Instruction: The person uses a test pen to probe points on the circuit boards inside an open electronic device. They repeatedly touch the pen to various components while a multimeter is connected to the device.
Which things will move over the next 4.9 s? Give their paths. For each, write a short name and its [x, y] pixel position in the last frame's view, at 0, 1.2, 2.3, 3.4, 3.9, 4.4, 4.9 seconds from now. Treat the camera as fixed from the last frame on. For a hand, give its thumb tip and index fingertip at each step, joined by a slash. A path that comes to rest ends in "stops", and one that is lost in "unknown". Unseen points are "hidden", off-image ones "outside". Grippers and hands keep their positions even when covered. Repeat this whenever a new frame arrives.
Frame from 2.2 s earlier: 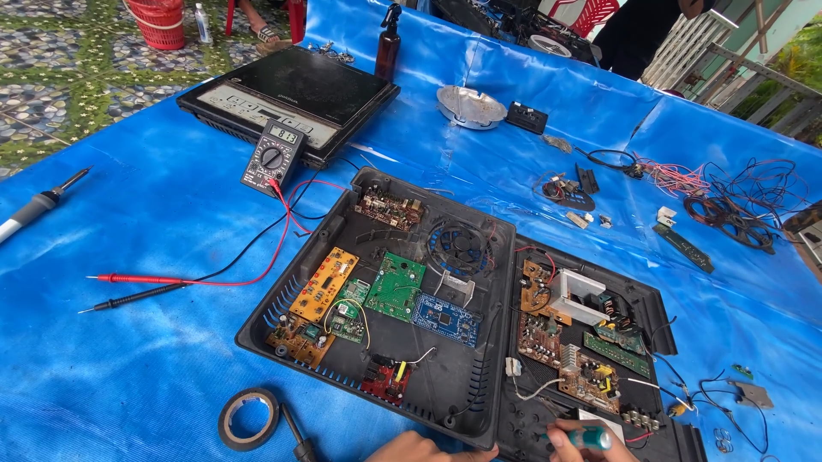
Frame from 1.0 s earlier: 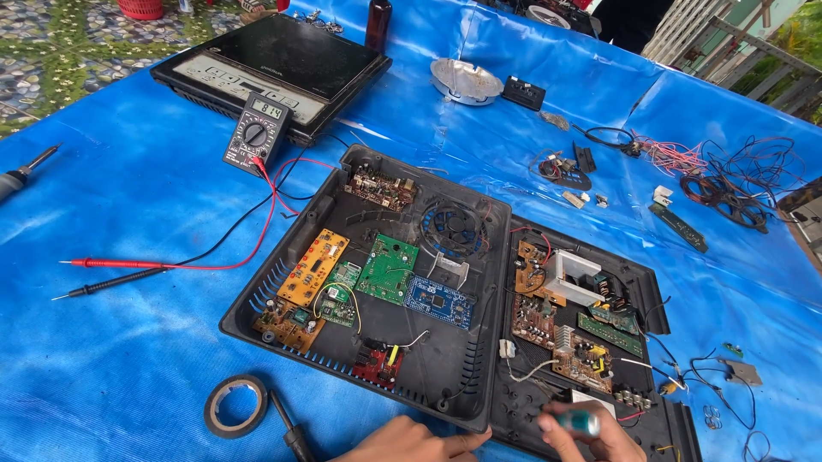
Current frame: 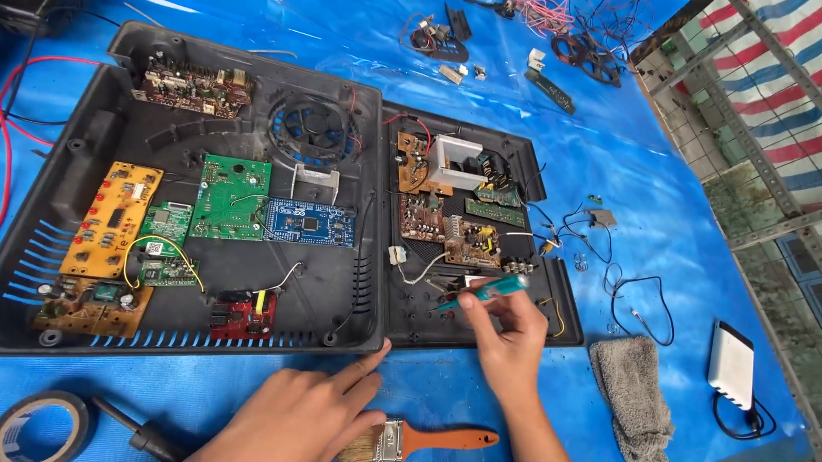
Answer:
left hand: [379, 419]/[368, 381] [378, 418]/[368, 380] [379, 420]/[367, 383] [358, 395]/[360, 382] stops
right hand: [464, 300]/[470, 291] [476, 289]/[485, 293] [462, 301]/[462, 300] [455, 295]/[460, 293] [472, 287]/[474, 291] stops

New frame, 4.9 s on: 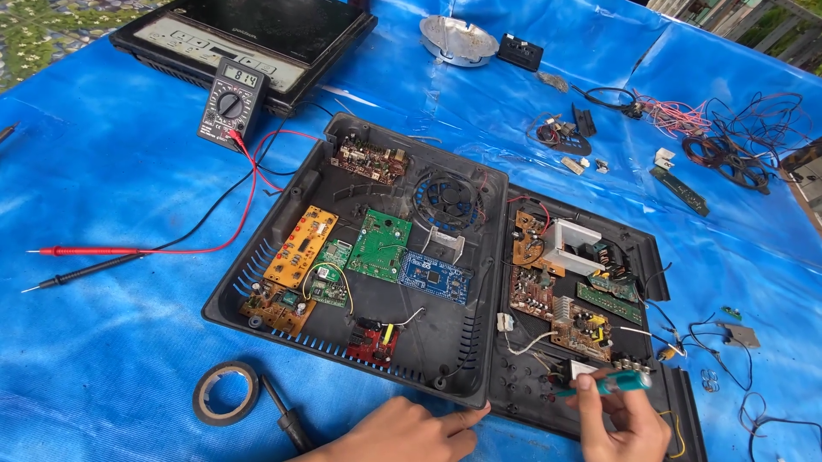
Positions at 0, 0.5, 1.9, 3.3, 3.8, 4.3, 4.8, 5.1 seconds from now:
teal test pen screwdriver: [602, 384] [607, 390] [613, 389] [561, 396] [586, 390] [588, 392] [603, 400] [604, 396]
left hand: [449, 456]/[460, 442] outside/[464, 447] outside/[462, 447] outside/[463, 448] outside/[464, 450] [452, 460]/[462, 449] outside/[463, 449] outside/[461, 451]
right hand: [584, 376]/[584, 381] [589, 385]/[587, 391] [596, 382]/[595, 388] [538, 385]/[537, 378] [564, 375]/[565, 374] [567, 371]/[562, 374] [584, 393]/[580, 395] [585, 388]/[583, 386]

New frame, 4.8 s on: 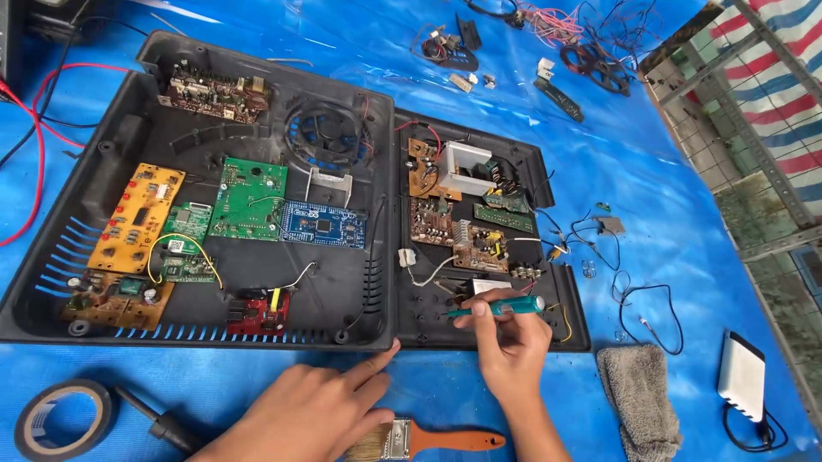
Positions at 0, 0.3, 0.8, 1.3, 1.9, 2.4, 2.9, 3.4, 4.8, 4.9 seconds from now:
teal test pen screwdriver: [495, 307] [495, 303] [507, 297] [507, 295] [507, 293] [500, 289] [477, 292] [484, 287] stops
left hand: [389, 421]/[375, 385] [389, 417]/[373, 387] [389, 417]/[373, 386] [388, 419]/[375, 393] [366, 394]/[394, 337] [372, 382]/[396, 336] [366, 394]/[397, 339] stops
right hand: [477, 305]/[475, 307] [478, 300]/[477, 298] [494, 291]/[493, 300] [488, 300]/[491, 308] [487, 280]/[493, 281] [479, 282]/[480, 288] [454, 303]/[463, 285] [459, 299]/[465, 283] stops

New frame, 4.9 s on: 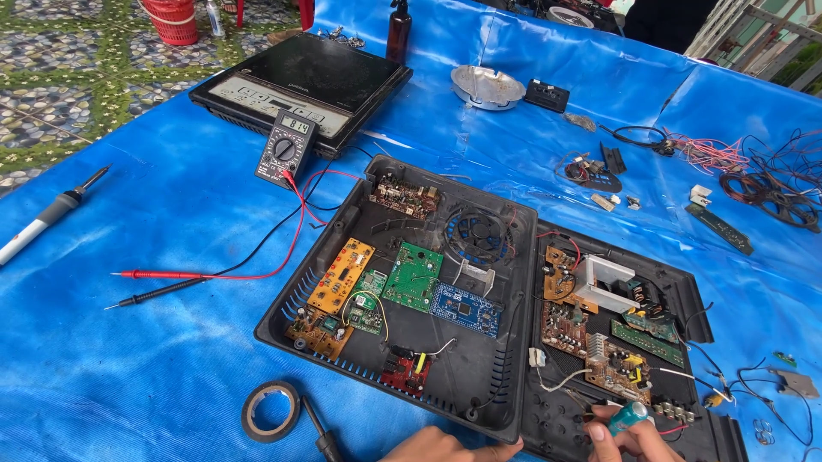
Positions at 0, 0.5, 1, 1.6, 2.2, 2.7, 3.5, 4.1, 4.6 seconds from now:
teal test pen screwdriver: [619, 420] [620, 421] [620, 422] [623, 428] [646, 436] stops
right hand: [588, 427]/[595, 406] [589, 427]/[595, 406] [589, 428]/[595, 405] [594, 421]/[597, 409] [621, 425]/[629, 415] [620, 426]/[630, 402] stops

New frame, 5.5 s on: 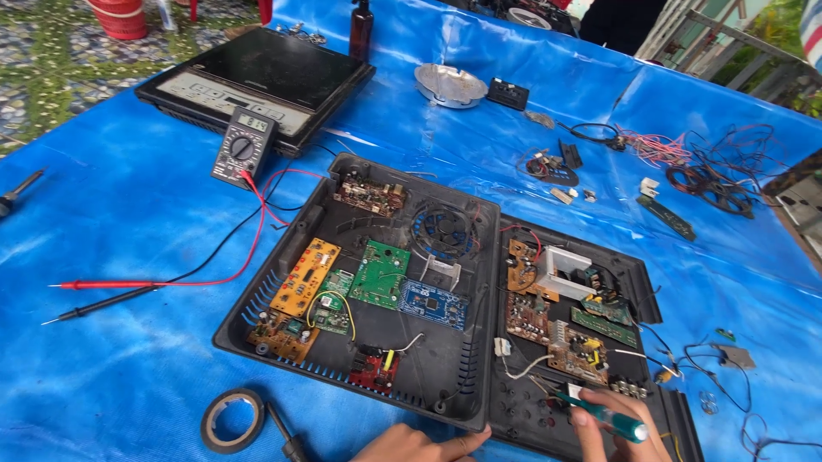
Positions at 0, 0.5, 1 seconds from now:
teal test pen screwdriver: [600, 413] [613, 423] [624, 417]
left hand: outside/[487, 426] outside/[489, 427] outside
right hand: [575, 405]/[581, 390] [586, 415]/[604, 406] [617, 418]/[702, 405]

